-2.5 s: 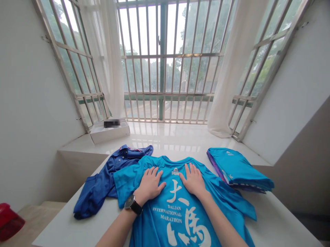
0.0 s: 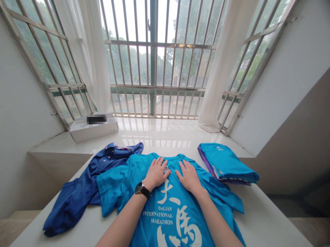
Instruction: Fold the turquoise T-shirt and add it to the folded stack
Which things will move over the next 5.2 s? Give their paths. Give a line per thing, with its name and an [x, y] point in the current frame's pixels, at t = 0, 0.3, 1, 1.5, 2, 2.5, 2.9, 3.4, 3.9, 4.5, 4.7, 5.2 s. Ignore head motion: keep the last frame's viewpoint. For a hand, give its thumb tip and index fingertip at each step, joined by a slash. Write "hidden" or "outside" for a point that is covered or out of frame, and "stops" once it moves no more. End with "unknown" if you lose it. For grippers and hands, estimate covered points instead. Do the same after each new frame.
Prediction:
turquoise marathon T-shirt: [168, 209] [168, 209] [168, 209] [168, 209] [168, 209] [168, 209] [168, 209] [168, 209] [168, 209] [164, 215] stops

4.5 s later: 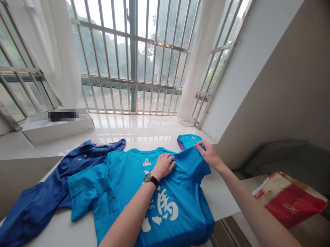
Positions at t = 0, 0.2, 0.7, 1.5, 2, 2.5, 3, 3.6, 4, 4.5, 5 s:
left hand: [175, 162]/[175, 159] [175, 160]/[176, 162] [171, 157]/[168, 155] [165, 157]/[164, 154] [159, 158]/[160, 153] [163, 178]/[164, 171] [166, 181]/[167, 180] [160, 161]/[160, 159] [161, 162]/[158, 164] [162, 157]/[159, 160] [157, 161]/[155, 162]
right hand: [195, 143]/[197, 147] [179, 146]/[180, 149] [176, 148]/[176, 149] [172, 154]/[170, 155] [176, 152]/[174, 151] [174, 152]/[172, 152] [173, 154]/[171, 154] [174, 156]/[169, 152] [175, 154]/[171, 153] [177, 153]/[173, 151] [178, 153]/[173, 151]

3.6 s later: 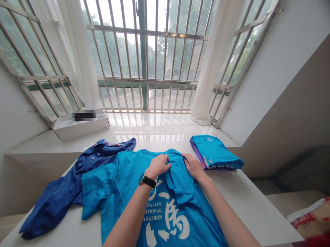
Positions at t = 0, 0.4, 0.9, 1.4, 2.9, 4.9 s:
turquoise marathon T-shirt: [156, 204] [157, 204] [156, 205] [157, 205] [156, 204] [163, 190]
left hand: [170, 164]/[170, 161] [170, 166]/[167, 167] [171, 160]/[169, 163] [165, 164]/[164, 165] [161, 162]/[156, 158] [175, 156]/[176, 154]
right hand: [185, 160]/[180, 155] [187, 157]/[183, 156] [190, 156]/[184, 154] [191, 157]/[185, 154] [174, 170]/[174, 163] outside

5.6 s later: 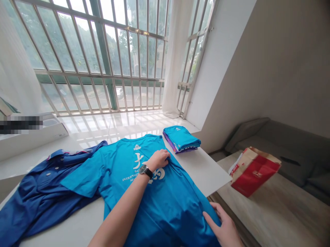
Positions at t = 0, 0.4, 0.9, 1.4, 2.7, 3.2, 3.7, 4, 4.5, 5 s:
turquoise marathon T-shirt: [144, 185] [143, 187] [144, 187] [143, 182] stops
left hand: [165, 160]/[170, 160] [162, 153]/[166, 153] [159, 157]/[163, 156] [151, 148]/[153, 146] [146, 150]/[145, 145] [147, 145]/[146, 139] [146, 151]/[148, 146] [146, 153]/[149, 147] [145, 150]/[147, 142] [147, 151]/[149, 146]
right hand: [204, 212]/[205, 207] [217, 215]/[217, 212] unknown

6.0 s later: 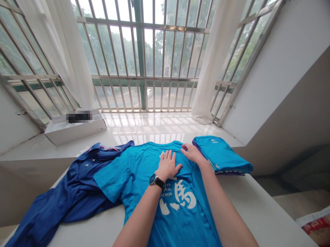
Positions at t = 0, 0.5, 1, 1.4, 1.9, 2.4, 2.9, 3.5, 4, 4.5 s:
turquoise marathon T-shirt: [166, 193] [165, 200] [165, 200] [165, 200] [165, 204] [162, 204] [164, 205] [163, 199] [165, 198] [166, 200]
left hand: [182, 164]/[176, 153] [181, 163]/[175, 152] [179, 161]/[172, 150] [174, 158]/[170, 149] [188, 169]/[188, 167] outside outside [210, 208]/[205, 192] [194, 186]/[189, 176] unknown
right hand: [182, 149]/[181, 148] [192, 165]/[188, 160] [222, 210]/[214, 196] [241, 229]/[232, 219] outside outside outside outside outside outside

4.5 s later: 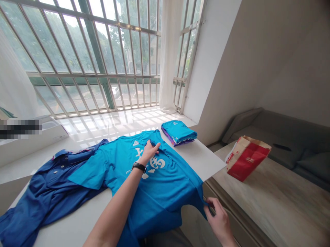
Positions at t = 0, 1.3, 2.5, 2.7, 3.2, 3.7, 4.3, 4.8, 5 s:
right hand: [207, 204]/[207, 204] [210, 226]/[208, 224] [165, 161]/[164, 149] [151, 146]/[153, 136] [151, 140]/[151, 137] [154, 136]/[151, 135] [154, 135]/[152, 135] stops

